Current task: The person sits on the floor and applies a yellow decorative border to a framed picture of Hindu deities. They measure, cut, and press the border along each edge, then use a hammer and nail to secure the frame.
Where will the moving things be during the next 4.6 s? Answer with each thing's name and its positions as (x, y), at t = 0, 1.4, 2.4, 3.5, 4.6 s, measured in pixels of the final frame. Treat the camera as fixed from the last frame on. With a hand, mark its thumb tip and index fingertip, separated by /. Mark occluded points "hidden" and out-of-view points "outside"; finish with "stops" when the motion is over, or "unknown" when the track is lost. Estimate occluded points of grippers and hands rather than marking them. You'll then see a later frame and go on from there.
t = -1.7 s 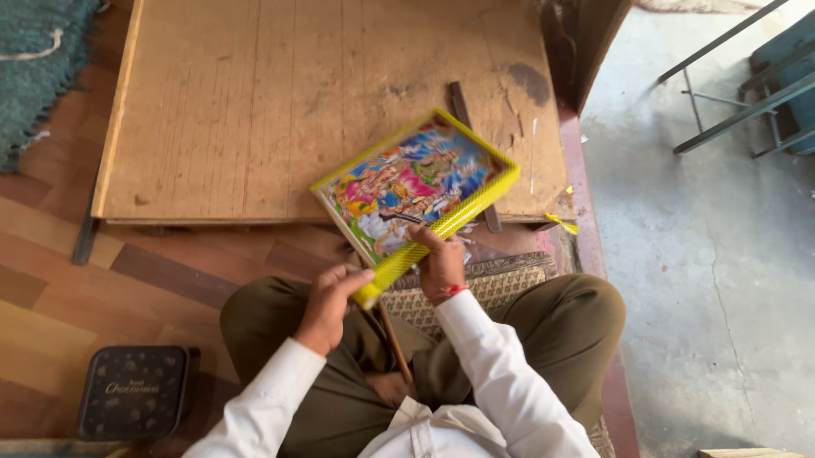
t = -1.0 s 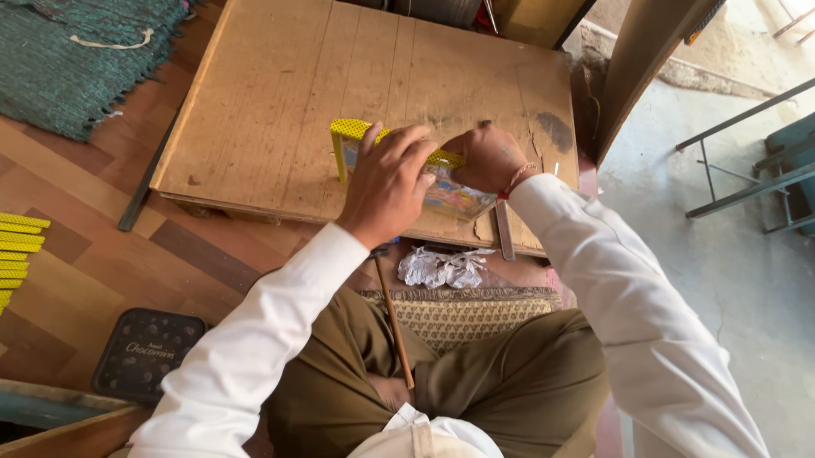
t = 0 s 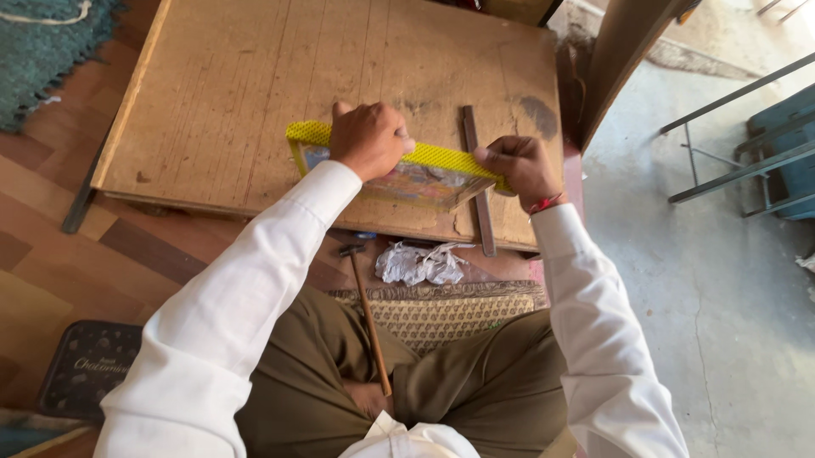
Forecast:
deity picture with yellow border: (395, 172) (376, 164) (367, 164) (381, 173) (391, 167)
roll of yellow tape: (506, 187) (511, 160) (511, 160) hidden hidden
left hand: (412, 143)/(400, 147) (319, 100)/(313, 124) (314, 119)/(307, 122) (484, 170)/(489, 152) (324, 145)/(316, 127)
right hand: (479, 152)/(482, 162) (414, 168)/(419, 141) (411, 157)/(419, 140) (517, 150)/(503, 149) (507, 140)/(510, 125)

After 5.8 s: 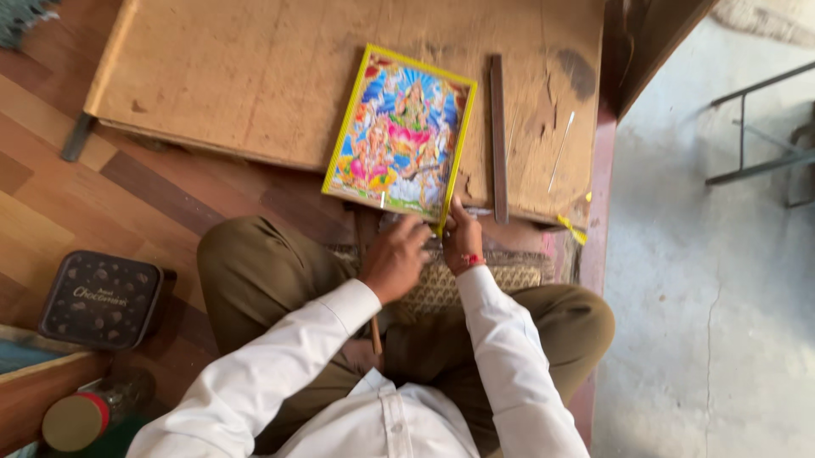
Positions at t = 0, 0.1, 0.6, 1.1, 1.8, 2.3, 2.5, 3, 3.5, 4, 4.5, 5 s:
roll of yellow tape: (439, 230) (434, 236) (415, 238) hidden hidden hidden hidden hidden hidden hidden (313, 213) (320, 215)
long dark metal file: (499, 137) (499, 137) (499, 137) (499, 137) (499, 137) (499, 137) (499, 137) (499, 137) (499, 137) (499, 137) (493, 122) (546, 126)
left hand: (423, 256)/(426, 234) (426, 270)/(433, 245) (411, 253)/(410, 244) (328, 211)/(300, 208) (330, 205)/(323, 196) (328, 198)/(320, 197) (328, 198)/(320, 198) (323, 202)/(315, 201) (326, 201)/(326, 205) (327, 198)/(326, 202) (331, 197)/(330, 195) (337, 196)/(339, 198)
right hand: (456, 196)/(442, 198) (455, 201)/(441, 202) (444, 206)/(440, 204) (443, 205)/(439, 204) (445, 223)/(452, 214) (445, 220)/(450, 217) (445, 219)/(449, 215) (445, 215)/(449, 211) (340, 191)/(366, 192) (506, 180)/(504, 174) (490, 181)/(500, 180) (498, 165)/(517, 169)

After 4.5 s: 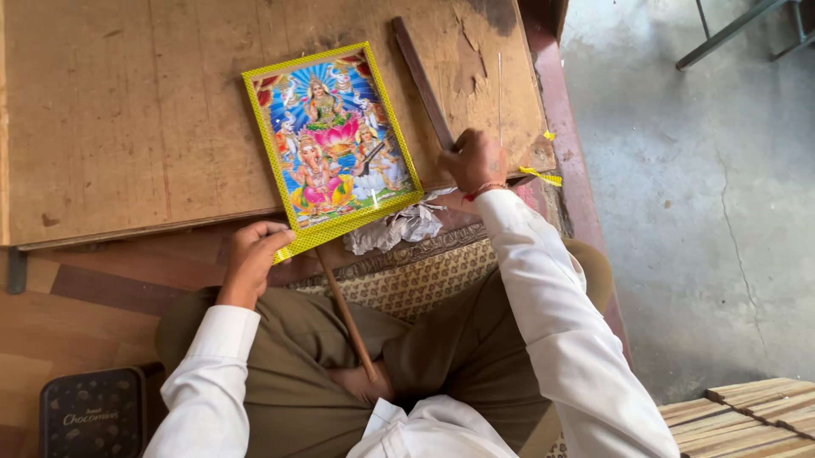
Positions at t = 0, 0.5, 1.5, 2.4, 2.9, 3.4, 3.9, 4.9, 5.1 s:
deity picture with yellow border: (334, 137) (334, 137) (334, 137) (334, 137) (334, 137) (327, 139) (325, 140) (385, 133) (371, 126)
roll of yellow tape: (278, 256) (285, 255) (297, 248) (288, 239) (236, 214) (181, 188) stops
long dark metal file: (425, 92) (474, 72) stops
small glass piece: (475, 102) (472, 104) (368, 203) (269, 219) (474, 125) (473, 152) stops
left hand: (291, 231)/(290, 230) (296, 229)/(299, 230) (299, 224)/(304, 225) (276, 220)/(282, 226) (189, 183)/(130, 147) (272, 190)/(279, 208) (287, 203)/(287, 203) (313, 201)/(308, 183) (293, 184)/(216, 176)
right hand: (449, 154)/(459, 149) (451, 134)/(473, 130) (387, 228)/(388, 180) (311, 257)/(305, 219) (473, 149)/(483, 124) (288, 228)/(300, 209) (305, 276)/(328, 250) (520, 186)/(517, 158) (480, 139)/(481, 111)

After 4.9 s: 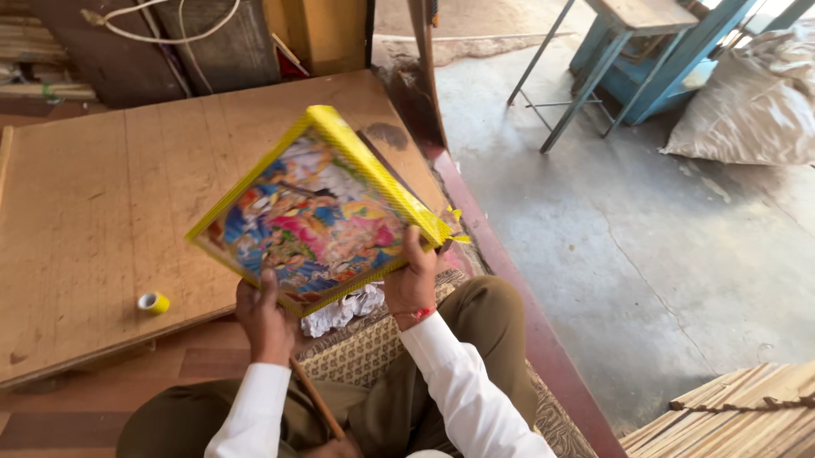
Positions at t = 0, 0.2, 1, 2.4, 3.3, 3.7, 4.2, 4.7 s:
deity picture with yellow border: (318, 214) (307, 210) (293, 234) (267, 226) (247, 230) (244, 236) (267, 228) (273, 225)
left hand: (269, 275)/(264, 266) (252, 264)/(187, 269) (208, 226)/(213, 234) (170, 199)/(177, 212) (168, 200)/(176, 210) (175, 199)/(180, 202) (226, 226)/(202, 180) (280, 206)/(267, 172)
right hand: (415, 225)/(411, 210) (380, 199)/(378, 184) (345, 167)/(352, 177) (321, 155)/(319, 166) (225, 179)/(231, 163) (230, 214)/(226, 190) (268, 197)/(253, 168) (321, 208)/(318, 194)

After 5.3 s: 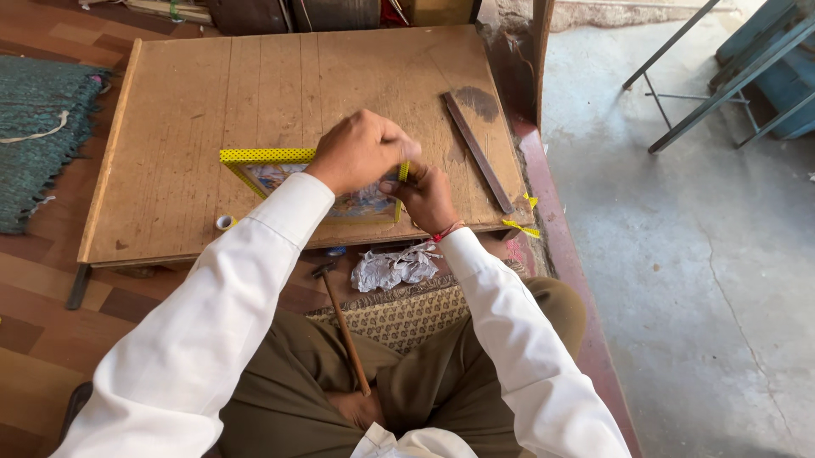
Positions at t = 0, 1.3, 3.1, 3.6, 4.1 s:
deity picture with yellow border: (325, 184) (335, 164) outside hidden hidden
left hand: (414, 151)/(410, 150) (263, 133)/(252, 114) outside unknown
right hand: (384, 185)/(383, 177) (395, 163)/(391, 151) (374, 272)/(374, 268) (357, 266)/(363, 260) (350, 260)/(356, 258)

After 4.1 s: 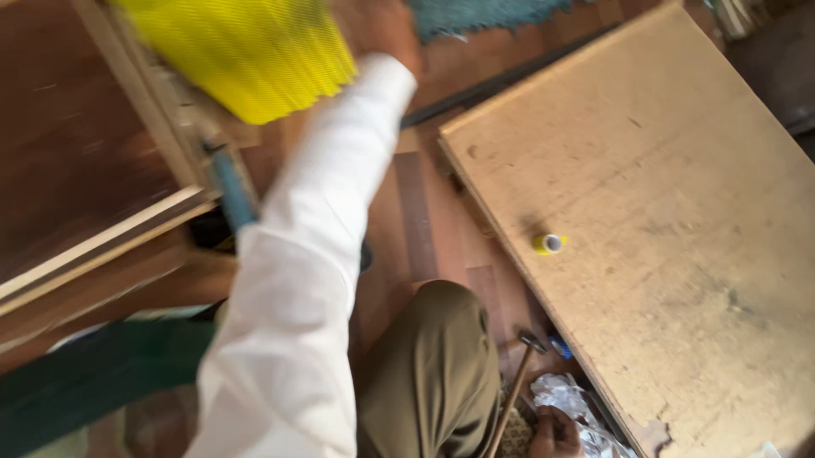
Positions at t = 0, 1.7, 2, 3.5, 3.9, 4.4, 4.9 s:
clear glass pane: hidden hidden hidden hidden outside (223, 435) (600, 423)
right hand: (546, 393)/(550, 396) outside/(590, 449) outside unknown

